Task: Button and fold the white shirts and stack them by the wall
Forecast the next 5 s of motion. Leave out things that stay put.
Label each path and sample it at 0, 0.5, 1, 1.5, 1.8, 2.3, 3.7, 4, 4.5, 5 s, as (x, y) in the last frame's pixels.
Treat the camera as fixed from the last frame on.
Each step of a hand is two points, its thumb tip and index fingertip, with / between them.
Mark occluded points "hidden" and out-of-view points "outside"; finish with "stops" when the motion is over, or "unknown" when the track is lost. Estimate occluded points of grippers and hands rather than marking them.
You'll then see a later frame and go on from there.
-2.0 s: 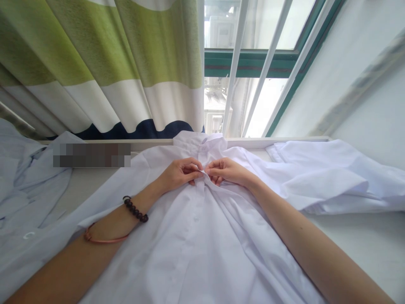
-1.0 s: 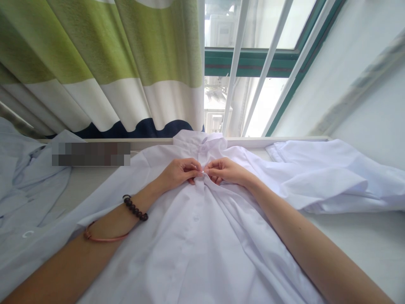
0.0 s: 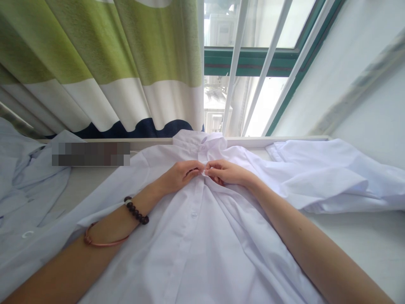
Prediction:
left hand: (200, 171)/(203, 174) (201, 167)/(199, 178) (201, 172)/(195, 180) (202, 169)/(194, 180) (203, 170)/(195, 180) stops

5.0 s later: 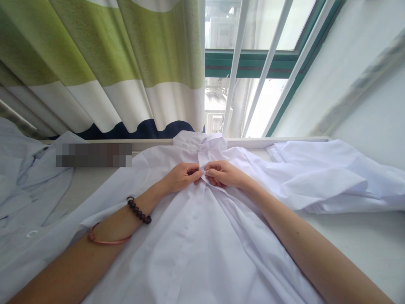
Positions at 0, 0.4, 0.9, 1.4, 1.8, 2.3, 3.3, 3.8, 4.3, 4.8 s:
white button-up shirt: (203, 216) (203, 216) (204, 216) (199, 219) (200, 219) (203, 216) (205, 218) (206, 219) (205, 222) (199, 197)
left hand: (203, 173)/(198, 182) (203, 172)/(198, 182) (203, 172)/(197, 182) (203, 172)/(196, 183) (203, 173)/(197, 183) (205, 166)/(199, 177) (208, 179)/(194, 183) (203, 194)/(191, 197) (199, 149)/(200, 138) (177, 100)/(179, 97)
right hand: (208, 173)/(209, 179) (208, 173)/(209, 179) (208, 174)/(209, 179) (207, 173)/(210, 180) (207, 174)/(210, 180) (216, 169)/(218, 175) (231, 173)/(239, 174) (218, 212)/(220, 214) (215, 222)/(225, 227) (211, 176)/(216, 179)

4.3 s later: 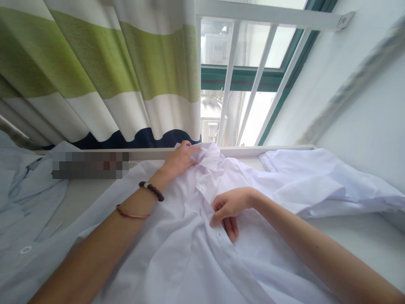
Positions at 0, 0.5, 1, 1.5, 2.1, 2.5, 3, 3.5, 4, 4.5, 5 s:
white button-up shirt: (204, 231) (197, 206) (199, 218) (199, 218) (207, 219) stops
left hand: (196, 159)/(198, 148) (176, 113)/(177, 111) (199, 185)/(180, 188) (198, 177)/(191, 180) (213, 174)/(207, 176) (210, 190)/(205, 176) (208, 193)/(206, 184) (209, 195)/(207, 188) (210, 197)/(206, 189) (209, 193)/(208, 190) (209, 195)/(205, 192)
right hand: (213, 230)/(223, 235) (209, 185)/(213, 188) (206, 195)/(217, 193) (201, 191)/(210, 189) (214, 187)/(217, 188) (213, 188)/(213, 189) (212, 191)/(212, 189) (211, 200)/(219, 196) (212, 198)/(218, 197) (212, 196)/(216, 196) (209, 195)/(217, 197)

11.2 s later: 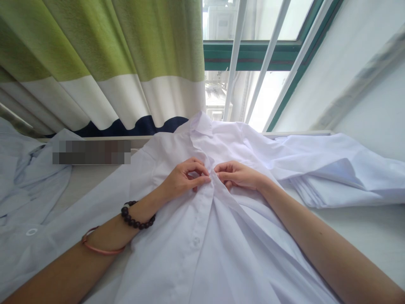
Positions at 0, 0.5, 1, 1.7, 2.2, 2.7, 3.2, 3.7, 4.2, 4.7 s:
left hand: (212, 180)/(208, 178) (211, 179)/(206, 179) (210, 181)/(212, 177) (209, 181)/(206, 181) (210, 181)/(209, 179) (209, 185)/(209, 181) (208, 181)/(207, 184) (206, 178)/(208, 183) (207, 180)/(209, 184) (208, 176)/(204, 189)
right hand: (215, 178)/(213, 182) (215, 176)/(214, 182) (213, 178)/(214, 185) (212, 180)/(213, 186) (212, 178)/(215, 185) (212, 180)/(213, 185) (212, 180)/(213, 186) (212, 183)/(214, 190) (209, 182)/(214, 190) (211, 176)/(213, 186)

